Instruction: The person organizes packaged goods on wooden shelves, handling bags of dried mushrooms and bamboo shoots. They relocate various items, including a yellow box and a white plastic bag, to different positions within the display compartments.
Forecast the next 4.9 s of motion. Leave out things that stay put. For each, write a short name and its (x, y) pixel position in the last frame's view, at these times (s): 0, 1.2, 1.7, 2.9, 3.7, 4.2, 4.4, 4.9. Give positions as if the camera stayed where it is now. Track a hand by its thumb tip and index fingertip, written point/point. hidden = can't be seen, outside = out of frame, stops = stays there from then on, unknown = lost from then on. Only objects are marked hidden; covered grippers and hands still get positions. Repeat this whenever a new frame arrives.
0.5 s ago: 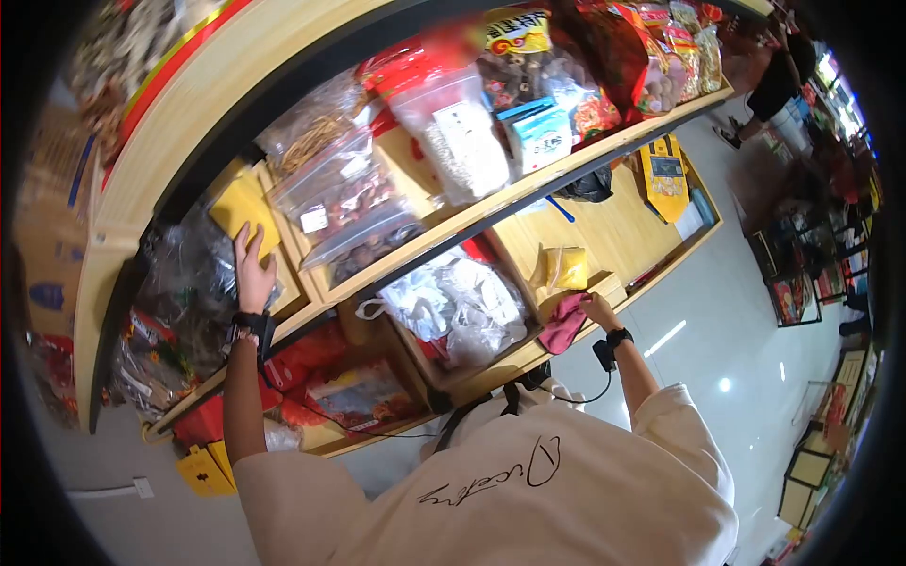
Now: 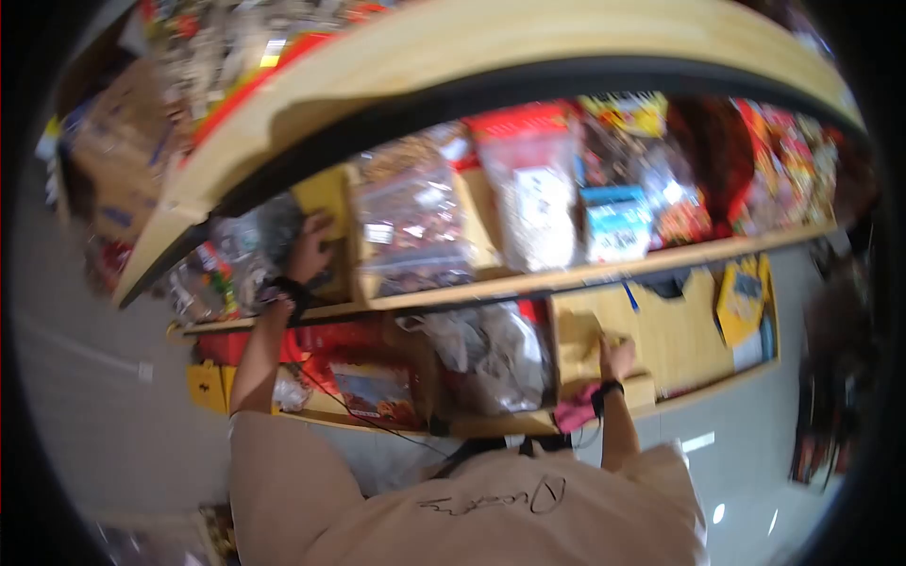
yellow packet in clear zip bag: (580, 337) (377, 382) (325, 238) (332, 245) (330, 247) (325, 247) (327, 255) (327, 255)
left hand: (328, 247)/(334, 219) (322, 241)/(328, 216) (279, 227)/(289, 220) (312, 285)/(307, 271) (305, 265)/(314, 248) (305, 286)/(312, 274) (309, 348)/(314, 342) (421, 471)/(429, 460)
right hand: (604, 338)/(623, 345) (379, 380)/(370, 379) (299, 212)/(294, 219) (343, 287)/(332, 264) (325, 277)/(329, 261) (324, 290)/(331, 285) (330, 335)/(333, 328) (469, 432)/(474, 411)

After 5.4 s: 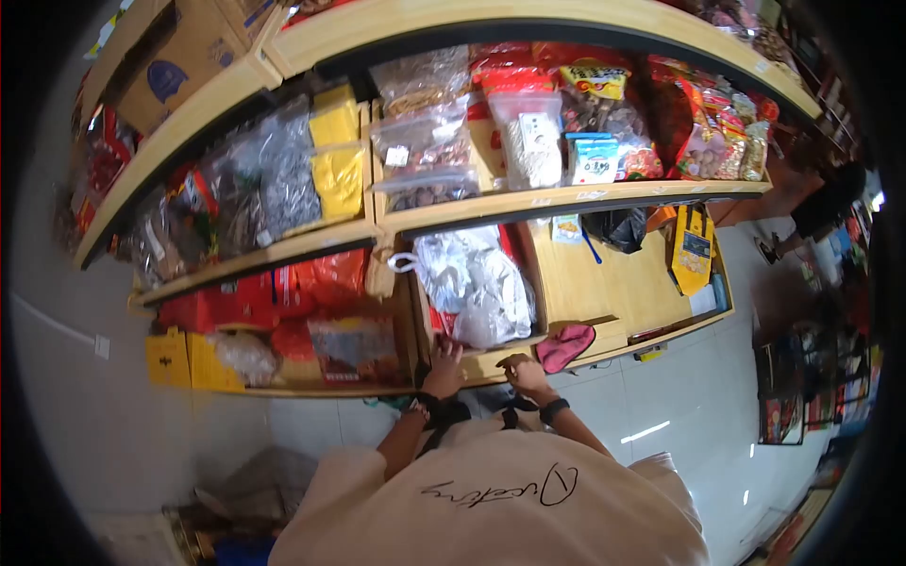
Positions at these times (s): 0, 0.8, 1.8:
right hand: (508, 371)/(502, 364) (535, 348)/(536, 340) (534, 360)/(538, 363)

